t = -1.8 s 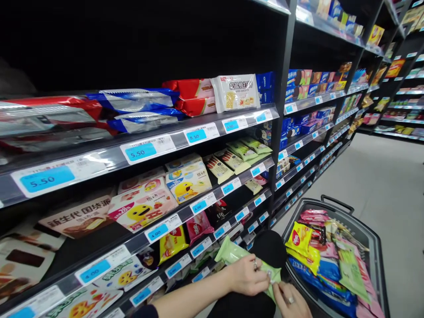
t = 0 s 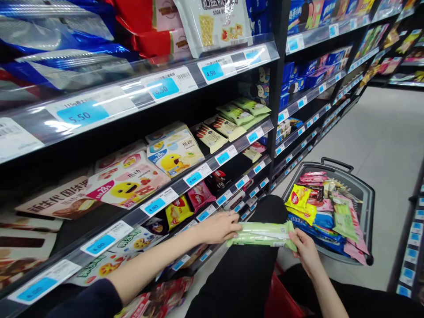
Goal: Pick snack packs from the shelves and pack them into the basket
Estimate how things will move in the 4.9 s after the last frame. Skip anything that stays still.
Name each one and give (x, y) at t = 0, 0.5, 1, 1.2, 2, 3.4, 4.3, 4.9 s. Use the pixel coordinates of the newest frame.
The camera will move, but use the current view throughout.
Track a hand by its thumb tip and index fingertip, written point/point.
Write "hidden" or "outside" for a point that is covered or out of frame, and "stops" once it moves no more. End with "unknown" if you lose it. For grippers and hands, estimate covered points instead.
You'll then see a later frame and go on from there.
left hand: (238, 235)/(235, 231) (234, 231)/(236, 232) (232, 236)/(233, 237) (231, 238)/(232, 238) (238, 242)/(227, 256) (245, 233)/(243, 226) (228, 224)/(228, 230) (247, 226)/(249, 219)
right hand: (288, 232)/(293, 242) (289, 233)/(294, 244) (289, 234)/(294, 245) (289, 234)/(292, 243) (290, 240)/(290, 245) (281, 236)/(280, 229) (293, 233)/(285, 237) (291, 234)/(290, 225)

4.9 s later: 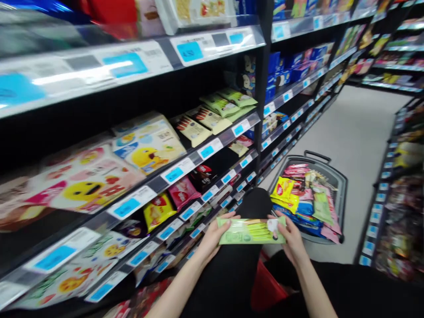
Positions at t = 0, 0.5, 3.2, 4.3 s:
light green wafer snack pack: (252, 231) (305, 201) hidden (339, 190)
light green wafer snack pack: (219, 105) (219, 105) (258, 193) (241, 225)
left hand: (234, 222)/(236, 214) (245, 227)/(244, 211) (212, 195)/(223, 193) (224, 228)/(228, 219)
right hand: (276, 226)/(275, 217) (314, 214)/(317, 211) unknown

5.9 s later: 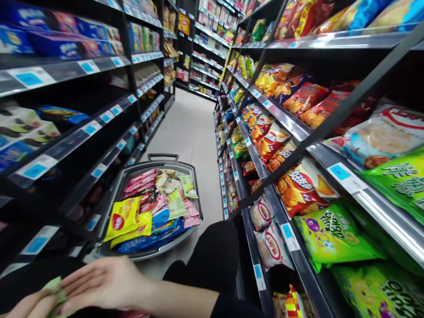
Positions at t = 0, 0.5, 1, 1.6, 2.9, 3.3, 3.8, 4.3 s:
light green wafer snack pack: (54, 296) (75, 300) outside outside outside outside outside outside
right hand: outside/(58, 290) (63, 299)/(69, 295) (73, 301)/(76, 299) (87, 295)/(89, 306) (95, 288)/(104, 295) (92, 286)/(107, 288) (97, 283)/(113, 282) (85, 295)/(91, 291)

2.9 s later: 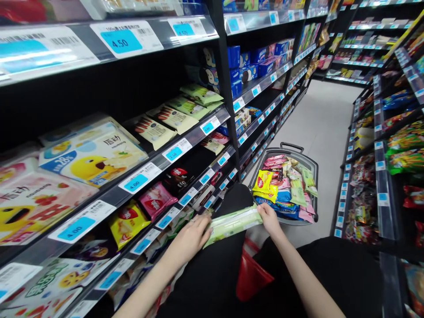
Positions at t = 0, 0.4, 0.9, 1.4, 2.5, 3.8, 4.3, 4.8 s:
light green wafer snack pack: (231, 224) (235, 226) (238, 225) (234, 225) (265, 203) hidden hidden (281, 187)
left hand: (212, 229)/(212, 224) (212, 226)/(211, 233) (211, 231)/(210, 237) (211, 225)/(214, 233) (234, 206)/(240, 198) (214, 142)/(213, 145) (206, 134)/(207, 130) (217, 105)/(214, 94)
right hand: (258, 206)/(259, 213) (258, 204)/(260, 210) (259, 204)/(262, 210) (256, 206)/(254, 206) (288, 197)/(285, 198) unknown

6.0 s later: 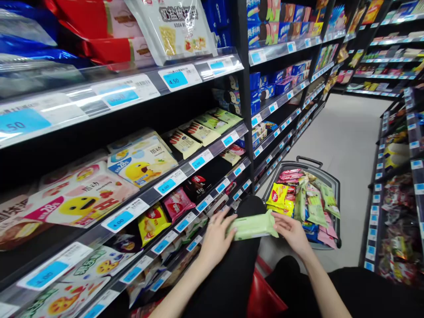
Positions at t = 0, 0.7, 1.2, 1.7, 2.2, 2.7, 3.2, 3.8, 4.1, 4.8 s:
light green wafer snack pack: (253, 226) (240, 222) (243, 226) (243, 226) (249, 226) (248, 228) (254, 231) (253, 231) (253, 230) (250, 231)
left hand: (236, 228)/(238, 216) (264, 225)/(266, 223) (266, 226)/(265, 223) (258, 224)/(258, 223) (248, 223)/(245, 223) (228, 230)/(233, 223) (232, 230)/(232, 231) (226, 231)/(228, 235) (224, 229)/(223, 236) (223, 227)/(218, 239)
right hand: (273, 226)/(270, 215) (268, 229)/(269, 215) (270, 223)/(269, 226) (272, 220)/(271, 224) (271, 220)/(273, 224) (271, 220)/(273, 225) (276, 219)/(279, 224) (276, 217)/(278, 222) (275, 219)/(279, 219) (275, 221)/(274, 217)

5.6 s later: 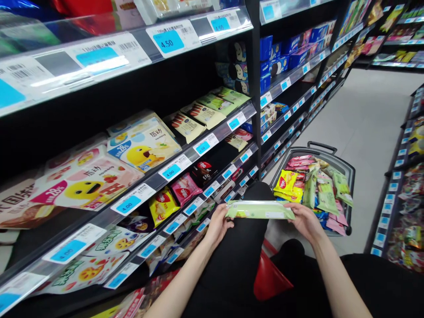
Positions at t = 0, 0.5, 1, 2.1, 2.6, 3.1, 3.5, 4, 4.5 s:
light green wafer snack pack: (217, 103) (217, 103) (217, 103) (217, 103) (214, 103) (221, 100) (269, 198) (250, 211) (247, 211)
left hand: (231, 206)/(231, 206) (230, 201)/(229, 203) (233, 201)/(233, 211) (237, 109)/(232, 94) (232, 104)/(231, 101) (197, 78)/(203, 84) (232, 178)/(233, 186) (228, 210)/(230, 204) (275, 211)/(273, 209)
right hand: (292, 210)/(287, 207) (288, 203)/(290, 206) (285, 205)/(289, 212) unknown

